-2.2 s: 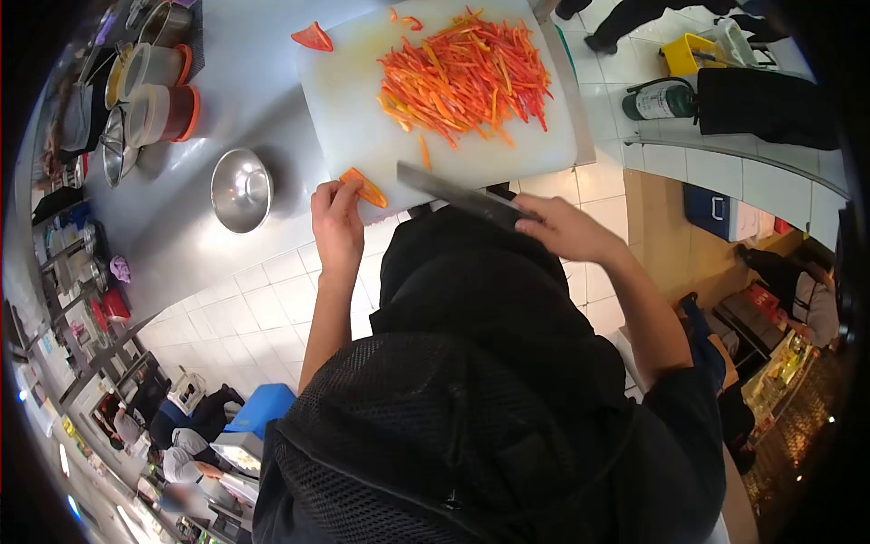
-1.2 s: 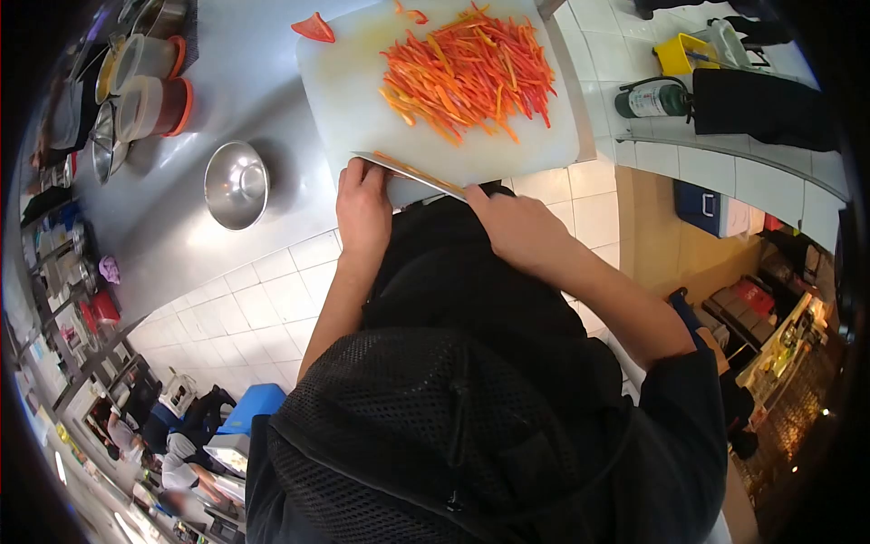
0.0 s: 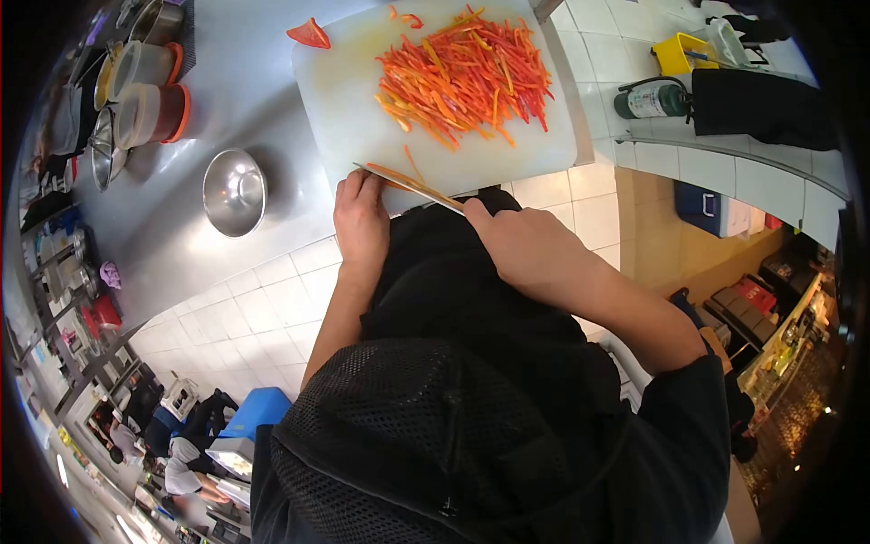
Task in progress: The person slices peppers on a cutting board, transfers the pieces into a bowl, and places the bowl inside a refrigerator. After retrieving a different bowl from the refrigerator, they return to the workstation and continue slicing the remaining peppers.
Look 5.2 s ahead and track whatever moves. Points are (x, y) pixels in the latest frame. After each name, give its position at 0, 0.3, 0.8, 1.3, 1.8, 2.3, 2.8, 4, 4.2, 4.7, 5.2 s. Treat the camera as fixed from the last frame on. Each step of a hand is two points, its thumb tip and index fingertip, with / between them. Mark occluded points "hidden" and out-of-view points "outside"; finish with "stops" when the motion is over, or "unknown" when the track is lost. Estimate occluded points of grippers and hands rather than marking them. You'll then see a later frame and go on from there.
steel cleaver: (424, 192) (395, 176) (409, 193) (384, 169) (421, 184) (422, 170) (431, 190) (386, 163) (402, 127) (418, 177) (368, 157)
left hand: (375, 187)/(382, 170) (373, 187)/(383, 172) (375, 186)/(381, 174) (372, 185)/(379, 176) (386, 174)/(386, 166) stops
right hand: (503, 239)/(485, 213) (468, 208)/(455, 189) (482, 232)/(473, 213) (446, 202)/(439, 185) (497, 224)/(481, 200) (474, 192)/(478, 177) (492, 227)/(484, 207) (438, 189)/(439, 174) (446, 160)/(449, 146) (470, 206)/(474, 190) (418, 184)/(423, 173)

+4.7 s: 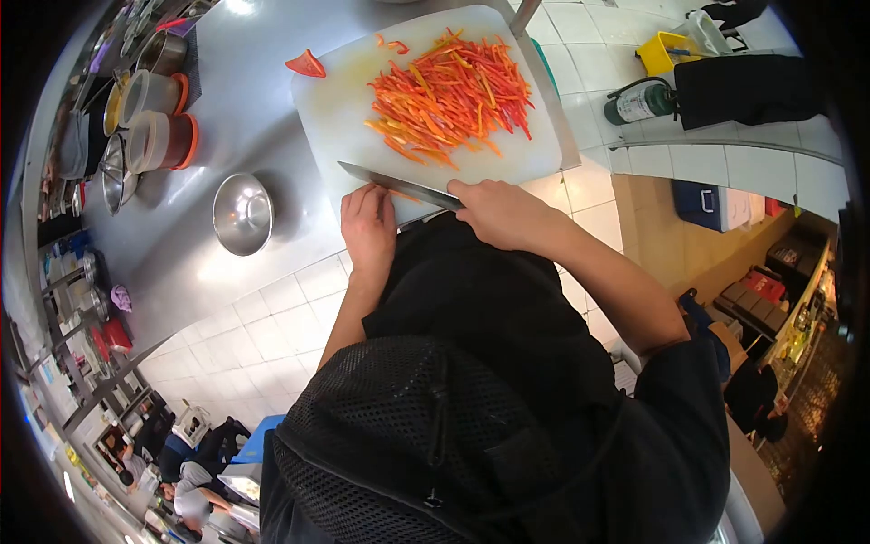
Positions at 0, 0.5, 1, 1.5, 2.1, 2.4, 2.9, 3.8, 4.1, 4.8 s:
steel cleaver: (411, 189) (365, 175) (401, 63) (430, 197) (424, 150) (423, 155) (415, 176) (406, 191) (407, 197) (401, 202)
red pepper wedge: (306, 65) (306, 65) (306, 65) (319, 87) (361, 169) (384, 189) (385, 189) (387, 195) (388, 197) hidden
left hand: (386, 193)/(384, 186) (385, 193)/(385, 187) (390, 135)/(390, 127) (313, 99)/(319, 75) (373, 179)/(368, 166) (389, 198)/(382, 181) (374, 190)/(373, 178) (377, 194)/(374, 184) stops
right hand: (460, 213)/(464, 198) (412, 198)/(417, 187) (446, 107)/(453, 95) (475, 213)/(481, 203) (461, 193)/(462, 169) (461, 197)/(461, 171) (464, 207)/(463, 194) (481, 217)/(464, 197) (471, 224)/(462, 209) (470, 228)/(453, 209)

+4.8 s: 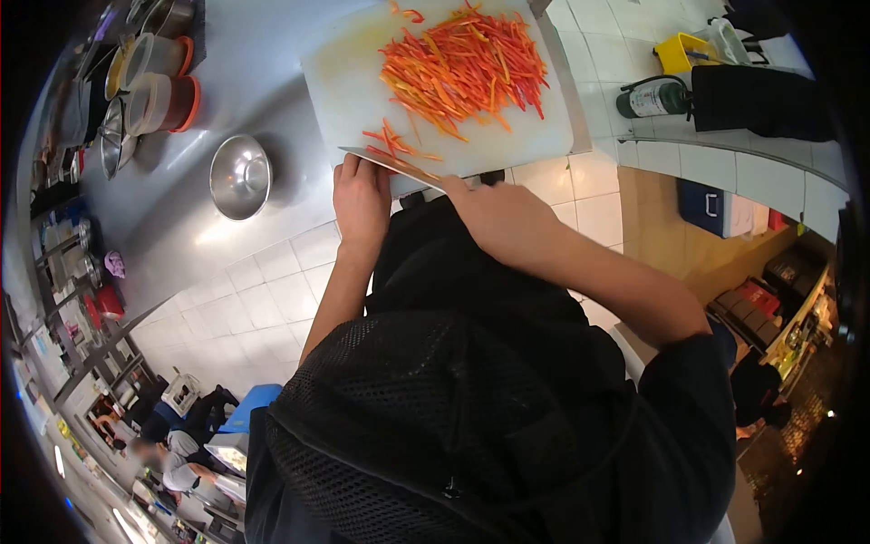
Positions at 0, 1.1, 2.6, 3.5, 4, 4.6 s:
steel cleaver: (405, 170) (386, 152) (393, 134) (420, 165) (443, 153) (411, 165)
right hand: (475, 202)/(459, 181) (429, 176)/(432, 160) (465, 170)/(447, 147) (484, 201)/(473, 184) (491, 179)/(492, 167) (469, 197)/(469, 182)

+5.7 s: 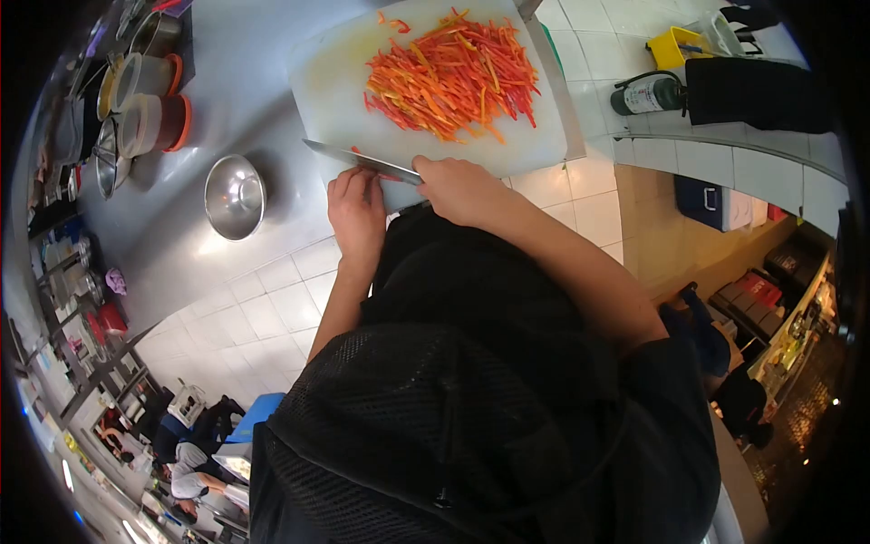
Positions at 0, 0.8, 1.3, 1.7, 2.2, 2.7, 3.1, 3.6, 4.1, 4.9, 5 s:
steel cleaver: (375, 166) (405, 183) (370, 162) (429, 90) (587, 86) (596, 177) (398, 161) (227, 188) (180, 303) stops
small steel bowl: (235, 197) (235, 197) (235, 197) (235, 197) (235, 197) (235, 197) (235, 197) (235, 197) (233, 196) (285, 97) (324, 80)
handful of pepper strips: hidden hidden hidden hidden hidden hidden hidden hidden (418, 76) (407, 34) (395, 13)
left hand: (376, 177)/(374, 170) (373, 176)/(370, 170) (375, 176)/(373, 173) (382, 166)/(379, 161) (442, 138)/(433, 110) (482, 140)/(472, 67) (297, 123)/(296, 109) (270, 224)/(263, 218) (222, 218)/(235, 219) (274, 132)/(270, 143) (303, 115)/(298, 127)
right hand: (426, 185)/(433, 177) (471, 199)/(474, 187) (418, 185)/(424, 174) (485, 155)/(487, 140) (536, 135)/(538, 113) (551, 173)/(557, 155) (467, 174)/(473, 154) (361, 173)/(349, 142) (399, 121)/(389, 67) (433, 43)/(400, 16) (426, 23)/outside

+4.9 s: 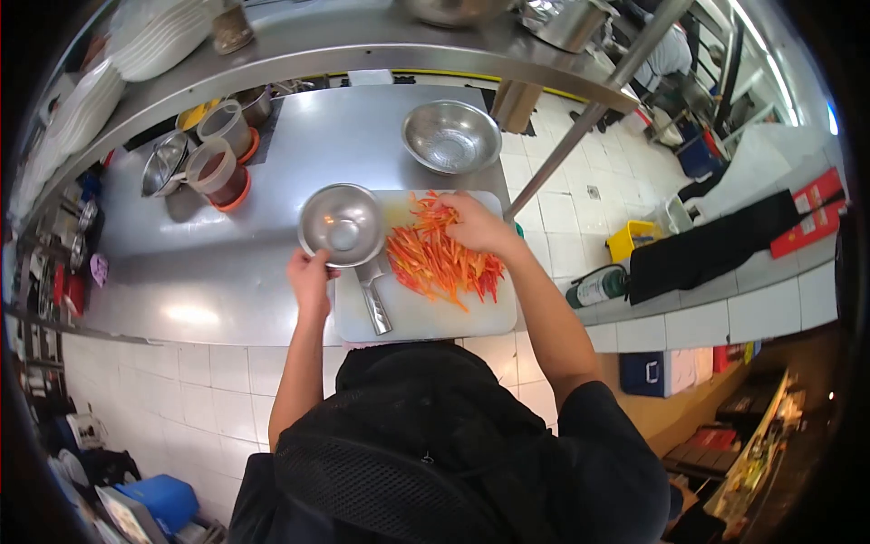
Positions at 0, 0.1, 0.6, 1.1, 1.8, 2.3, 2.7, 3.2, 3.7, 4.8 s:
small steel bowl: (341, 226) (371, 228) (414, 249) (410, 255) (365, 242) (320, 265) (317, 272) (347, 266) (313, 269) (528, 430)
handful of pepper strips: (434, 218) (436, 203) (410, 247) (409, 256) (365, 244) (320, 267) (317, 273) (348, 267) (315, 269) (527, 429)
left hand: (324, 246)/(318, 252) (349, 245)/(343, 252) (394, 260)/(389, 262) (384, 269)/(385, 262) (347, 263)/(344, 256) (307, 289)/(300, 282) (303, 295)/(298, 290) (328, 287)/(324, 284) (299, 292)/(293, 282) (491, 442)/(486, 440)
right hand: (447, 229)/(434, 204) (450, 216)/(436, 193) (428, 241)/(414, 218) (461, 194)/(453, 187) (496, 226)/(505, 215) (476, 215)/(473, 204) (453, 203)/(450, 193) (409, 225)/(404, 220) (435, 300)/(436, 297) (548, 441)/(551, 438)

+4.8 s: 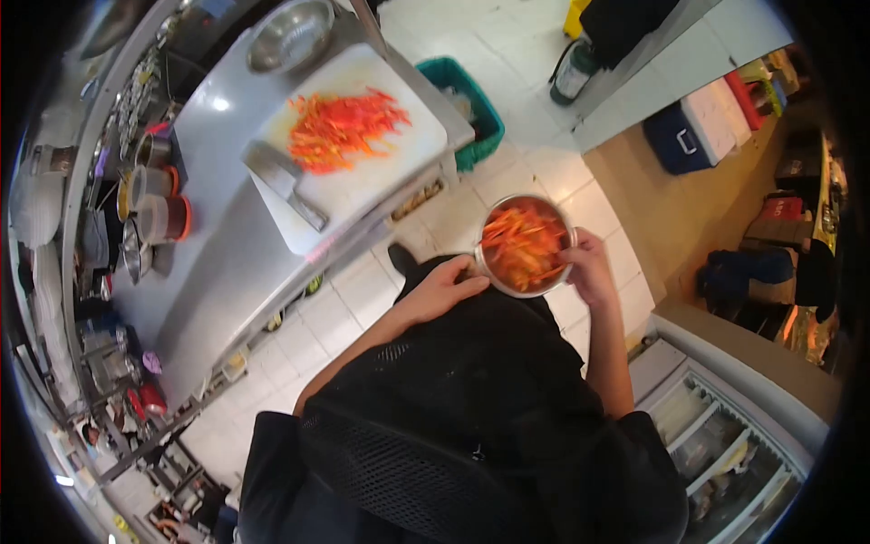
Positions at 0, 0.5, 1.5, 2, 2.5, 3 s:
small steel bowl: (525, 245) (604, 237) (534, 208) (539, 222) (442, 235) (250, 259)
handful of pepper strips: (523, 245) (602, 235) (530, 207) (536, 221) (442, 234) (251, 260)
left hand: (484, 279)/(482, 278) (507, 283)/(503, 282) (408, 207)/(408, 201) (323, 170)/(326, 156) (414, 247)/(414, 226) (266, 277)/(269, 274)
right hand: (560, 249)/(562, 244) (616, 262)/(622, 264) (549, 235)/(557, 233) (551, 251)/(559, 250) (475, 255)/(479, 248) (514, 342)/(532, 350)

